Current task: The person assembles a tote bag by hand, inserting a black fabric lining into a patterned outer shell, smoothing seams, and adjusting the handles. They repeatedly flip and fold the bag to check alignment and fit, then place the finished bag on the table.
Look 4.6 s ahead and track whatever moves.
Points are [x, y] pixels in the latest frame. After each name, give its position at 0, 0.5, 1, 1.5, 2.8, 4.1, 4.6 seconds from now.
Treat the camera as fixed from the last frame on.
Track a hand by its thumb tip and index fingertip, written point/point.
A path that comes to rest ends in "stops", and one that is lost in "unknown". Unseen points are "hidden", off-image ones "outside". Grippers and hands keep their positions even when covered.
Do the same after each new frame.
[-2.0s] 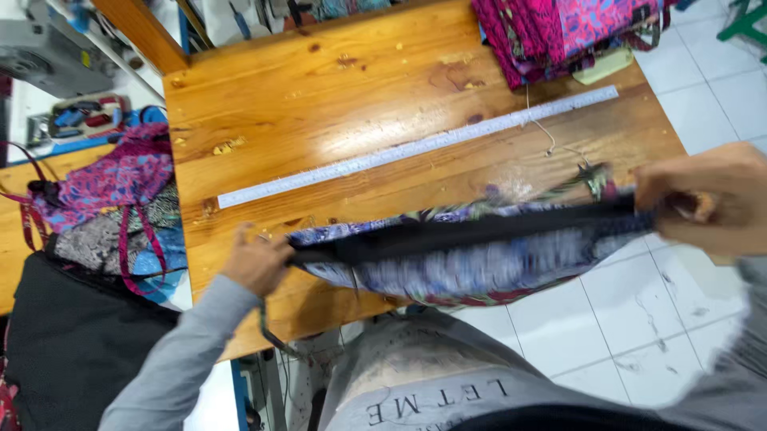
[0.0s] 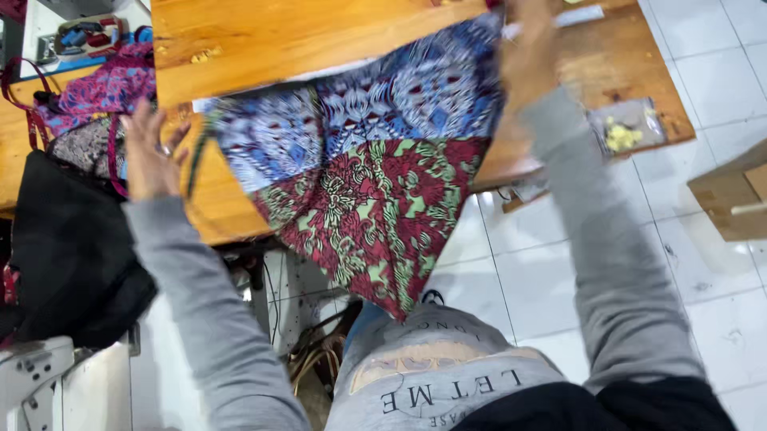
blue, maroon and green patchwork tote bag: [360, 162] [364, 182] [360, 182] [346, 135] [202, 91] [332, 174] [332, 174]
left hand: [127, 125]/[146, 106] [355, 193]/[352, 155] [332, 198]/[299, 140] [343, 179]/[315, 141] [127, 93]/[118, 61] [325, 167]/[302, 136] [315, 124]/[308, 117]
right hand: [482, 63]/[482, 24] [360, 181]/[354, 156] [390, 157]/[408, 119] [363, 166]/[365, 127] [395, 49]/outside [339, 153]/[342, 109] [402, 84]/[386, 79]

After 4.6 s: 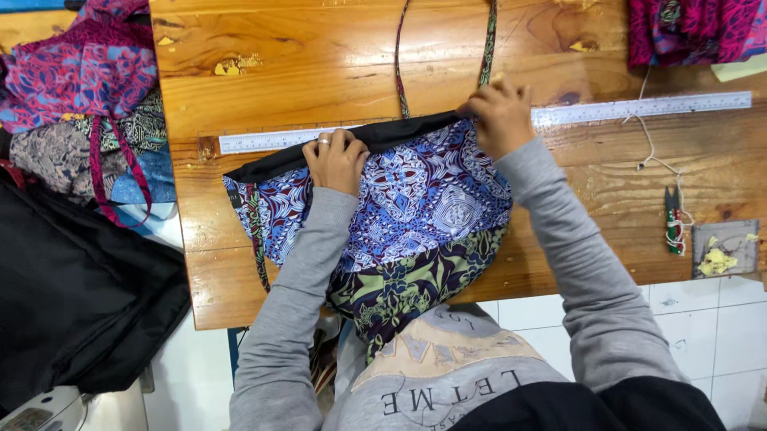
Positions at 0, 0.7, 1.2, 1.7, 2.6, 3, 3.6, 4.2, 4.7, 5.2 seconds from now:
blue, maroon and green patchwork tote bag: [383, 221] [371, 227] [335, 309] [406, 234] [395, 196] [383, 172] [517, 332] outside [536, 386] [492, 217]
left hand: [369, 156]/[363, 148] [358, 143]/[356, 136] outside/[157, 419] outside/[12, 293] [235, 97]/[226, 100] [187, 75]/[197, 78] [176, 137]/[200, 160] outside [470, 311]/[468, 303] [334, 171]/[320, 143]
right hand: [484, 120]/[466, 109] [415, 108]/[383, 95] [414, 152]/[404, 132] outside [533, 41]/[524, 31] [508, 51]/[507, 46] outside outside outside [681, 132]/[717, 113]

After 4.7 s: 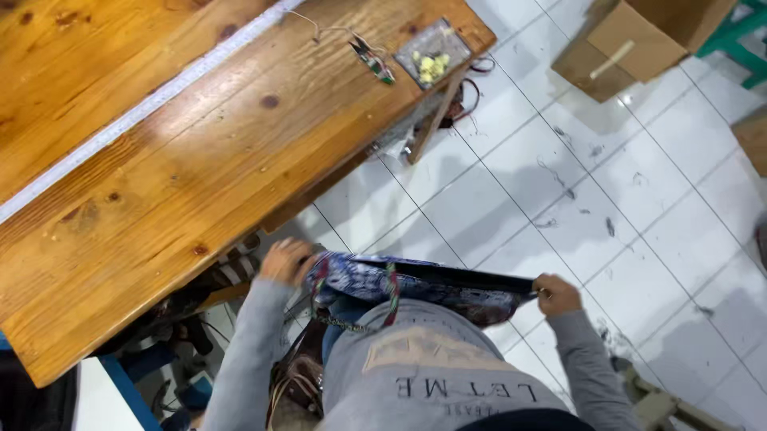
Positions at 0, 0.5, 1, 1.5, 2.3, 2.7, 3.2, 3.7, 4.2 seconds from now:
blue, maroon and green patchwork tote bag: [419, 287] [249, 173] [252, 192] [249, 202] [261, 199] [251, 186] [216, 163] [193, 140] [182, 135]
left hand: [316, 260]/[311, 254] [100, 215]/[57, 199] [222, 234]/[200, 213] [146, 251]/[123, 245] [131, 240]/[126, 243] [164, 230]/[152, 220] [100, 172]/[66, 159] [159, 236]/[113, 231] [177, 173]/[151, 142]
right hand: [538, 282]/[530, 277] [330, 27]/outside [264, 216]/[246, 193] [327, 82]/[332, 71] [320, 81]/[333, 75] [299, 110]/[293, 97] [240, 79]/[238, 44] [273, 120]/[272, 79] [245, 225]/[221, 193]

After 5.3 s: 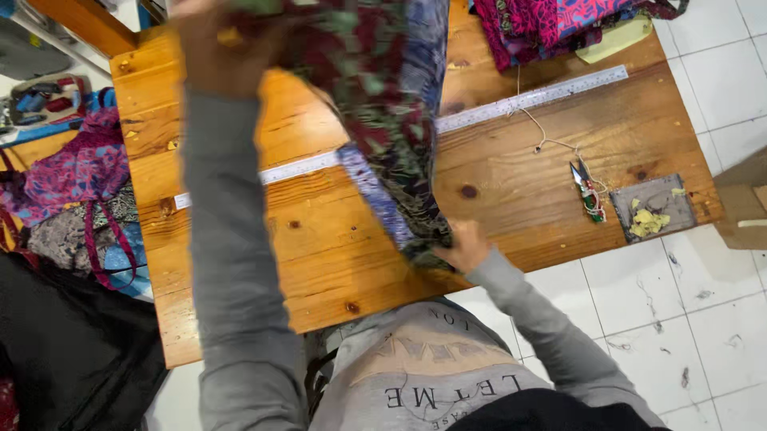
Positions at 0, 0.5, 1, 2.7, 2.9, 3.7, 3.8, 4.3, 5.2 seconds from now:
blue, maroon and green patchwork tote bag: [383, 108] [346, 199] [296, 43] [416, 198] [417, 196] [360, 227] [365, 236] [378, 248] [380, 255]
left hand: [303, 41]/[280, 16] [46, 155]/[14, 135] [71, 188]/[45, 179] [136, 251]/[142, 255] [230, 272]/[233, 273] [334, 307]/[295, 264] [338, 338]/[301, 295] [255, 235]/[238, 222] [251, 234]/[241, 238]

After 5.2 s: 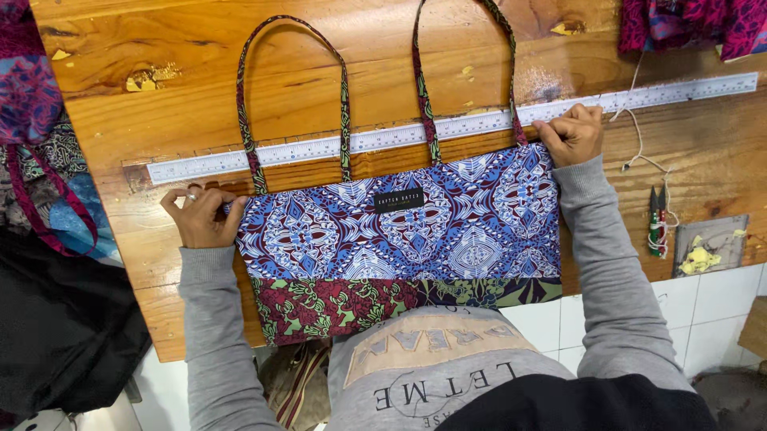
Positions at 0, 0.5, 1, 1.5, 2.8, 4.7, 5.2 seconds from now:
blue, maroon and green patchwork tote bag: [401, 239] [386, 231] [307, 167] [357, 166] [400, 183] hidden hidden
light blue and grey patchwork tote bag: [54, 192] [54, 192] [54, 192] [54, 192] [54, 192] [54, 192] [26, 139]
pink, blue and orange patterned tote bag: [30, 86] [30, 86] [30, 86] [30, 86] [30, 86] [30, 86] outside
left hand: [246, 196]/[233, 200] [365, 274]/[345, 221] [356, 169]/[338, 115] [239, 180]/[222, 174] [348, 199]/[313, 171] [78, 120]/[36, 111] [0, 58]/outside
right hand: [535, 123]/[550, 138] [404, 193]/[387, 152] [405, 219]/[431, 178] [459, 163]/[475, 148] [427, 130]/[436, 89] unknown

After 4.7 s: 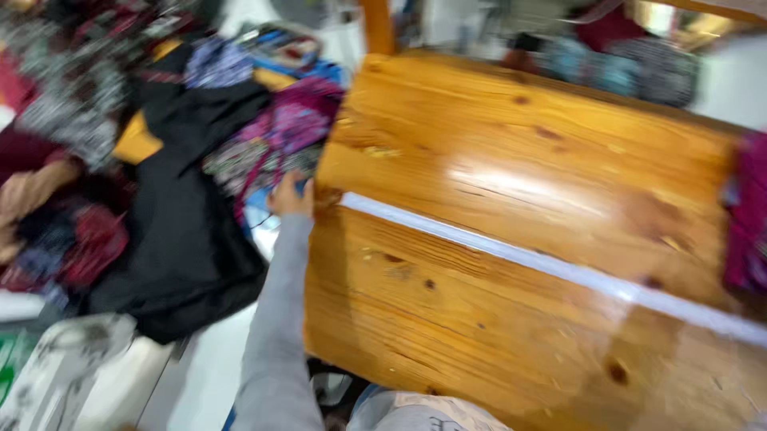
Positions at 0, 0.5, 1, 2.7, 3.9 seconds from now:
light blue and grey patchwork tote bag: [258, 174] [272, 170] [304, 173] [531, 335] [540, 406]
pink, blue and orange patterned tote bag: [300, 114] [299, 108] [305, 90] [349, 164] [349, 164]
left hand: [314, 175]/[300, 161] [299, 130]/[296, 123] [237, 95]/[216, 100] [401, 296]/[416, 292] [383, 257]/[371, 229]

